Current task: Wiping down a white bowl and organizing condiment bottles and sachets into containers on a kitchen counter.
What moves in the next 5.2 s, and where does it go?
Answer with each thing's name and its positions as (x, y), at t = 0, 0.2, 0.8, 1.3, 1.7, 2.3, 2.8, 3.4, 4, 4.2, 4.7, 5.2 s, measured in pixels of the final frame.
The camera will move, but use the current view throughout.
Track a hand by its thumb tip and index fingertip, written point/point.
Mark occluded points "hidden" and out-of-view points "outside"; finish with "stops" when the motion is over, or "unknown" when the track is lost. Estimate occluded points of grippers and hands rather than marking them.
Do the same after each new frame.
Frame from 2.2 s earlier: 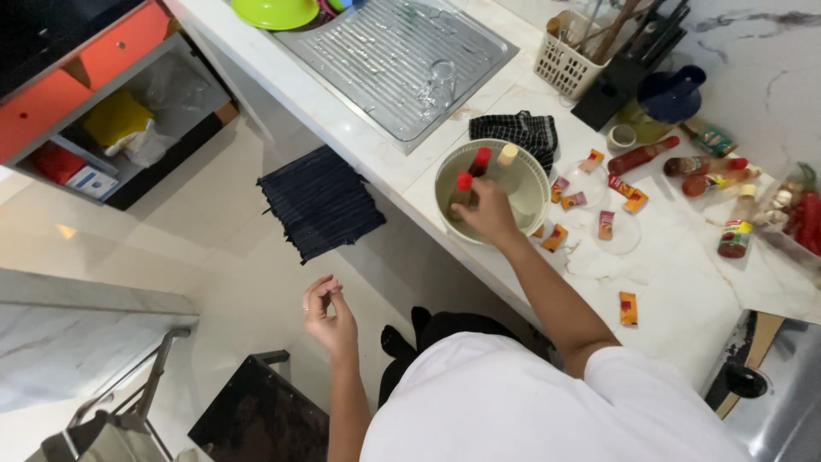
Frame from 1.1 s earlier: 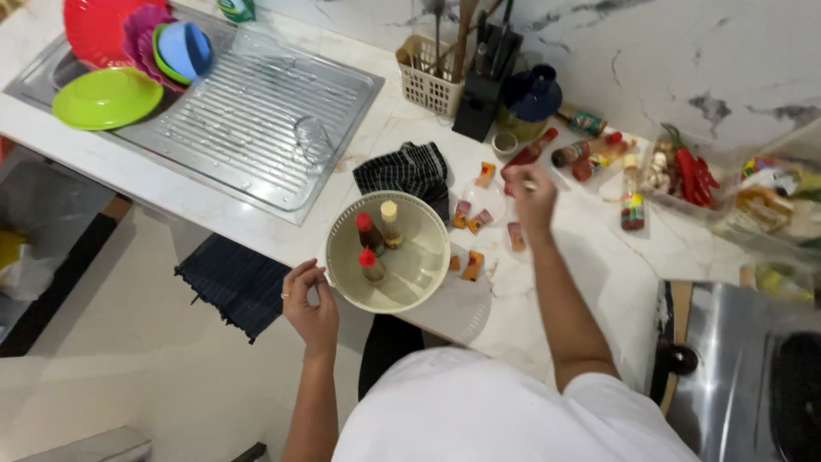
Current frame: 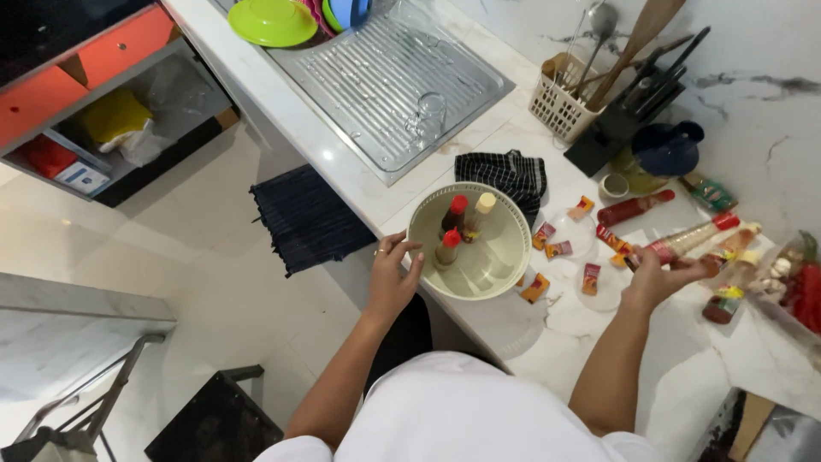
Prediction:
red-capped bottle with pink label: (680, 243) (683, 239) (518, 237) (496, 237) stops
red sauce bottle with red cap: (632, 208) (632, 208) (632, 208) (632, 208) (632, 208) (635, 222) (681, 247) (482, 263) (470, 255) (471, 254) (466, 250) (473, 250)
left hand: (421, 254)/(418, 244) (424, 260)/(420, 249) (467, 267)/(459, 235) (454, 257)/(439, 221) (461, 263)/(437, 221) (424, 240)/(424, 232) (452, 249)/(442, 222) (448, 248)/(440, 225) (448, 254)/(441, 230) (449, 254)/(442, 230) (447, 260)/(440, 236) (452, 260)/(438, 234)
right hand: (651, 246)/(679, 249) (661, 241)/(690, 239) (509, 241)/(524, 222) (483, 250)/(506, 219) (521, 254)/(547, 219) (621, 211)/(637, 209) (677, 248)/(691, 246) (474, 273)/(483, 250) (479, 271)/(491, 249) (478, 277)/(484, 268) (460, 286)/(465, 274) (605, 263)/(605, 254)

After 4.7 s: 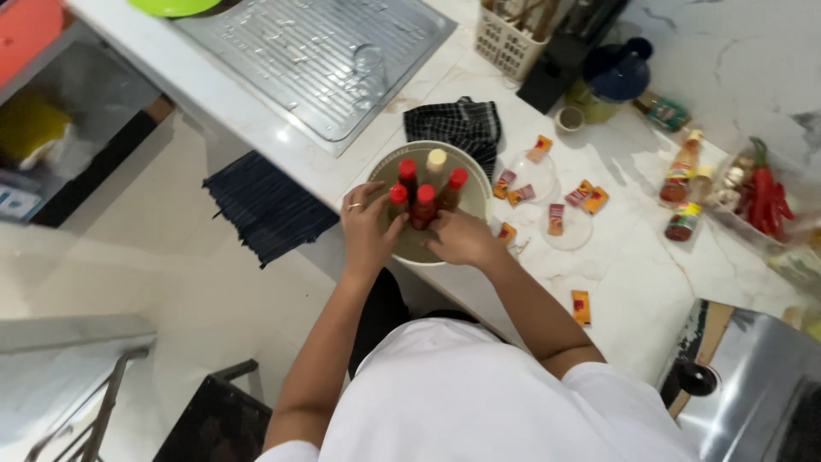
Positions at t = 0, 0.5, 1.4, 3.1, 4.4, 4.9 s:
cream-capped bottle with yellow-green label: (686, 212) (686, 212) (705, 214) (454, 217) (462, 201) (462, 201)
cream-capped orange sauce bottle: (681, 169) (681, 169) (681, 169) (681, 169) (687, 146) (680, 164)
left hand: (405, 220)/(394, 197) (410, 220)/(391, 196) (386, 198)/(390, 188) unknown
right hand: (425, 244)/(428, 231) (562, 194)/(560, 185) (669, 224)/(688, 223) (446, 234)/(454, 203) (658, 160)/(689, 152) (667, 184)/(682, 175)

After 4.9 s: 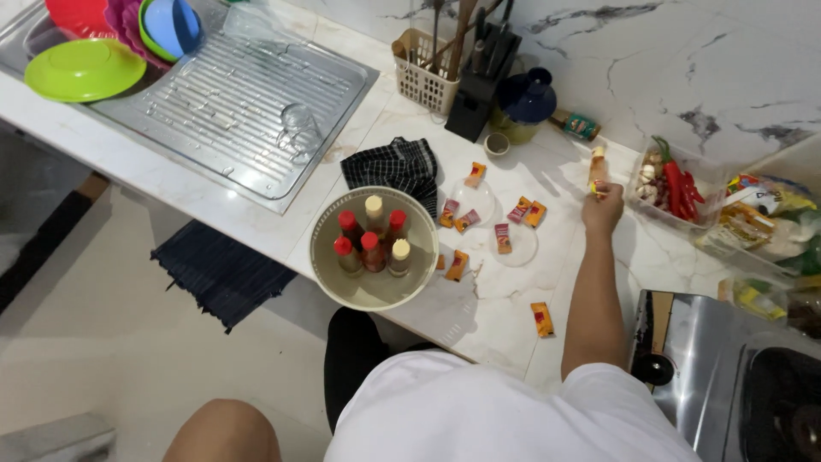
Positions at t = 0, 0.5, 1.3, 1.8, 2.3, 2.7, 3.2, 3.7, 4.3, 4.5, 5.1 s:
cream-capped orange sauce bottle: (598, 175) (547, 186) (367, 281) (368, 276) (361, 265) stops
red-capped bottle with teal label: (576, 124) (576, 124) (576, 124) (576, 124) (576, 124) (576, 124) (561, 114) (597, 139) (430, 264) (405, 276) (383, 277)
left hand: (292, 454)/(266, 443) (293, 343)/(269, 343) (285, 306)/(306, 302) (298, 307)/(314, 308) (307, 302)/(319, 309) (309, 282)/(313, 290) (303, 229)/(315, 237) (315, 245)/(318, 253) (339, 281)/(329, 277) (356, 287)/(342, 275) (394, 283)/(399, 271)
right hand: (591, 193)/(601, 184) (525, 213)/(537, 185) (361, 296)/(360, 270) (365, 287)/(367, 265) (378, 281)/(382, 247) (510, 169)/(523, 155) (554, 120)/(566, 101) (577, 158)/(600, 147) (416, 285)/(422, 248) (394, 297)/(400, 261) (394, 299)/(394, 266)

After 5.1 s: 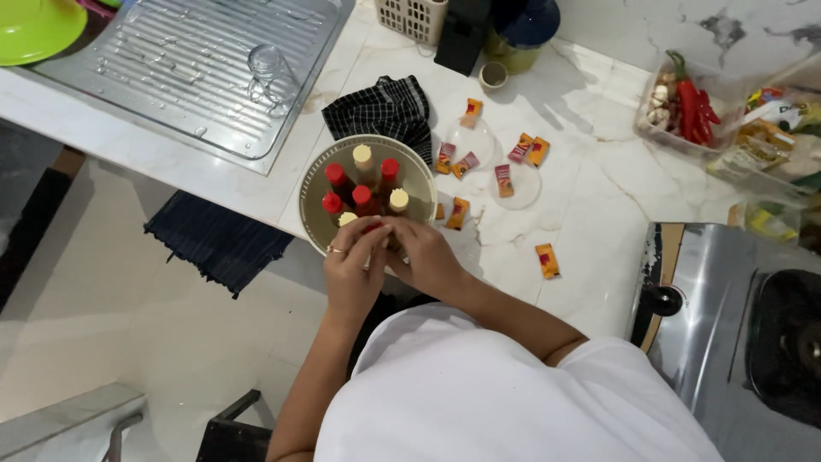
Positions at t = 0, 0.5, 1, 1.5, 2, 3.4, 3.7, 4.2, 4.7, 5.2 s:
clear bottle with red spout cap: (335, 208) (335, 208) (335, 208) (335, 208) (335, 208) (335, 208) (335, 208) (335, 208) (330, 197) (282, 209)
black checked cloth: (382, 112) (382, 112) (382, 112) (395, 61) (339, 170) (318, 161) (320, 143) (314, 141) (343, 129) (358, 108)
left hand: (384, 238)/(387, 226) (365, 239)/(365, 228) (381, 236)/(326, 197) (356, 203)/(304, 160) (372, 202)/(339, 180) (366, 200)/(324, 176) (340, 216)/(290, 176) (302, 205)/(304, 189) (342, 208)/(332, 188) (310, 200)/(281, 189)
right hand: (387, 254)/(384, 220) (393, 239)/(394, 215) (385, 118)/(376, 90) (390, 70)/(392, 28) (352, 178)/(347, 157) (329, 170)/(323, 145) (324, 147)/(317, 120) (313, 145)/(302, 115) (339, 128)/(330, 103) (368, 113)/(353, 86)

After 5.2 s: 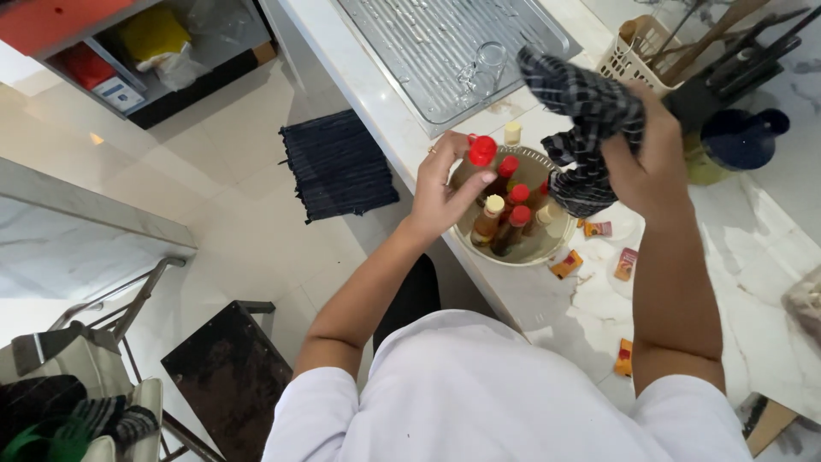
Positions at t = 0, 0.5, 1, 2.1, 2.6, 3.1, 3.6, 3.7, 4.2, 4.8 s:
clear bottle with red spout cap: (472, 167) (489, 187) (509, 211) (488, 239) (484, 208) (491, 213) (433, 196) (433, 203) (453, 209) (399, 243)
black checked cloth: (586, 124) (505, 196) (570, 132) (531, 163) (505, 205) (521, 181) (462, 204) (452, 213) (455, 202) (416, 208)
left hand: (495, 174)/(479, 152) (499, 219)/(514, 203) (482, 212)/(510, 209) (457, 154)/(541, 219) (494, 206)/(500, 139) (494, 236)/(494, 212) (404, 200)/(415, 129) (414, 211)/(405, 138) (474, 231)/(429, 153) (429, 235)/(394, 184)
right hand: (597, 133)/(599, 105) (503, 215)/(522, 167) (592, 153)/(556, 134) (536, 171)/(536, 158) (473, 201)/(499, 173) (511, 192)/(515, 158) (472, 204)/(474, 166) (443, 226)/(453, 174) (458, 208)/(448, 187) (434, 223)/(428, 203)

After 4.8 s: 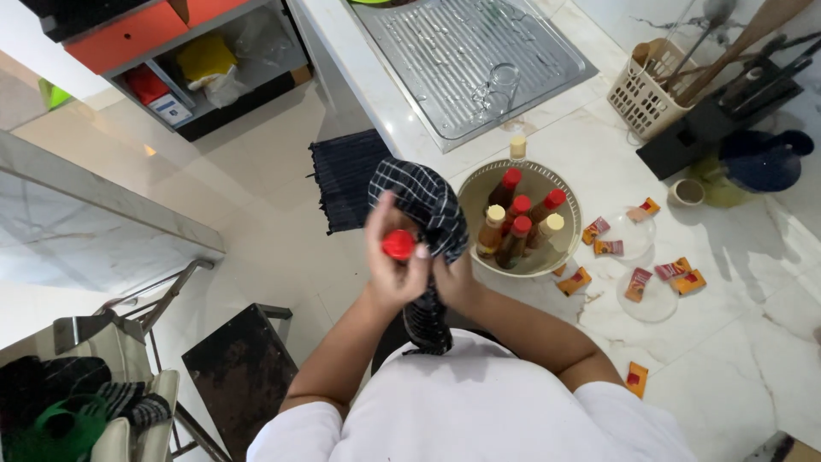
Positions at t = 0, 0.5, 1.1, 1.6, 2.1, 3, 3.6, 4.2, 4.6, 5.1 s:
clear bottle with red spout cap: (400, 253) (351, 194) (473, 181) (480, 203) (487, 197) (487, 197) (487, 197) (487, 197) (487, 197) hidden
red-capped bottle with teal label: (514, 240) (514, 240) (514, 240) (514, 240) (514, 240) (514, 240) (514, 240) (514, 240) (521, 235) (534, 245)
cream-capped pale bottle: (517, 153) (517, 153) (517, 153) (517, 153) (515, 148) (524, 166) (530, 178) stops
black checked cloth: (423, 221) (490, 220) (718, 271) (699, 255) (707, 261) (685, 256) (712, 243) (680, 234) (671, 244) (611, 242)
left hand: (431, 247)/(398, 196) (349, 218)/(317, 174) (487, 189)/(477, 169) (484, 216)/(488, 179) (497, 177)/(509, 143) (586, 181)/(592, 137) (575, 331)/(600, 262) (510, 235)/(501, 213) (528, 249)/(518, 225) (548, 232)/(542, 204)
right hand: (439, 236)/(435, 217) (491, 236)/(493, 222) (782, 298)/(773, 253) (738, 268)/(735, 231) (749, 279)/(739, 243) (728, 284)/(715, 232) (745, 267)/(733, 243) (708, 250)/(706, 215) (703, 254)/(691, 216) (622, 263)/(636, 235)

